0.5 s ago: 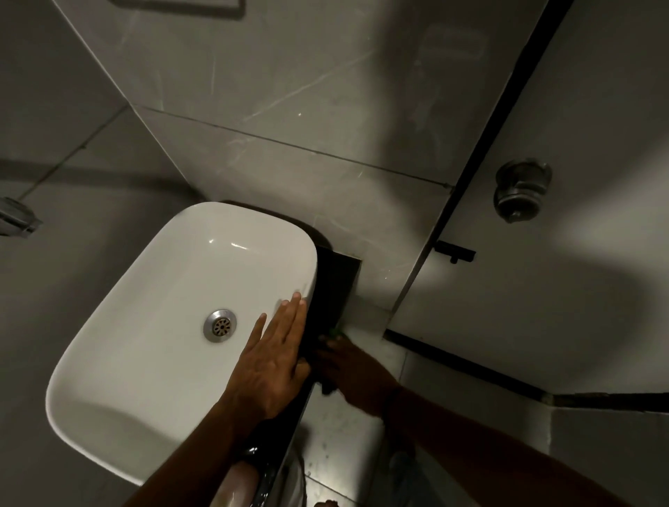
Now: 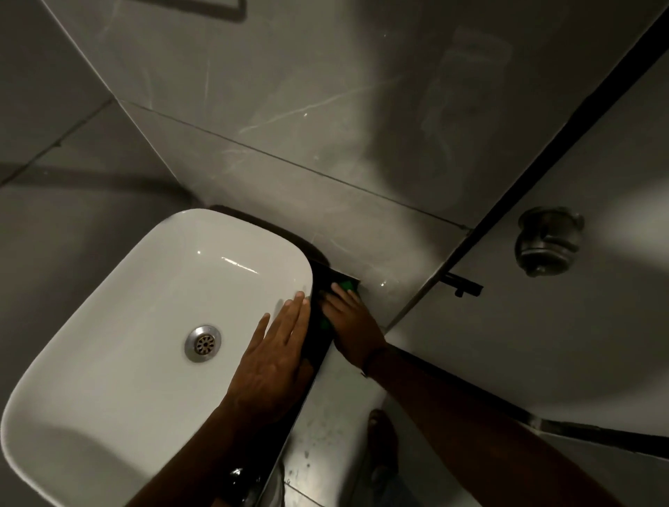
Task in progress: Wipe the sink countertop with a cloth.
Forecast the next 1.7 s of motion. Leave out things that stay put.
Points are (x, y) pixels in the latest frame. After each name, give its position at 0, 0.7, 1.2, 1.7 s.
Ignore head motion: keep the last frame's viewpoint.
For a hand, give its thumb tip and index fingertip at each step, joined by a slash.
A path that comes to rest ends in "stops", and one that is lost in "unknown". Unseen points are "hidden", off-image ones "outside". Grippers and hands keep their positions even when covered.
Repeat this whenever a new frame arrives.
green cloth: (341, 296) (344, 319) outside outside
left hand: (308, 353)/(305, 302) (326, 384)/(307, 317) outside outside
right hand: (332, 323)/(322, 306) (342, 326)/(324, 305) outside outside

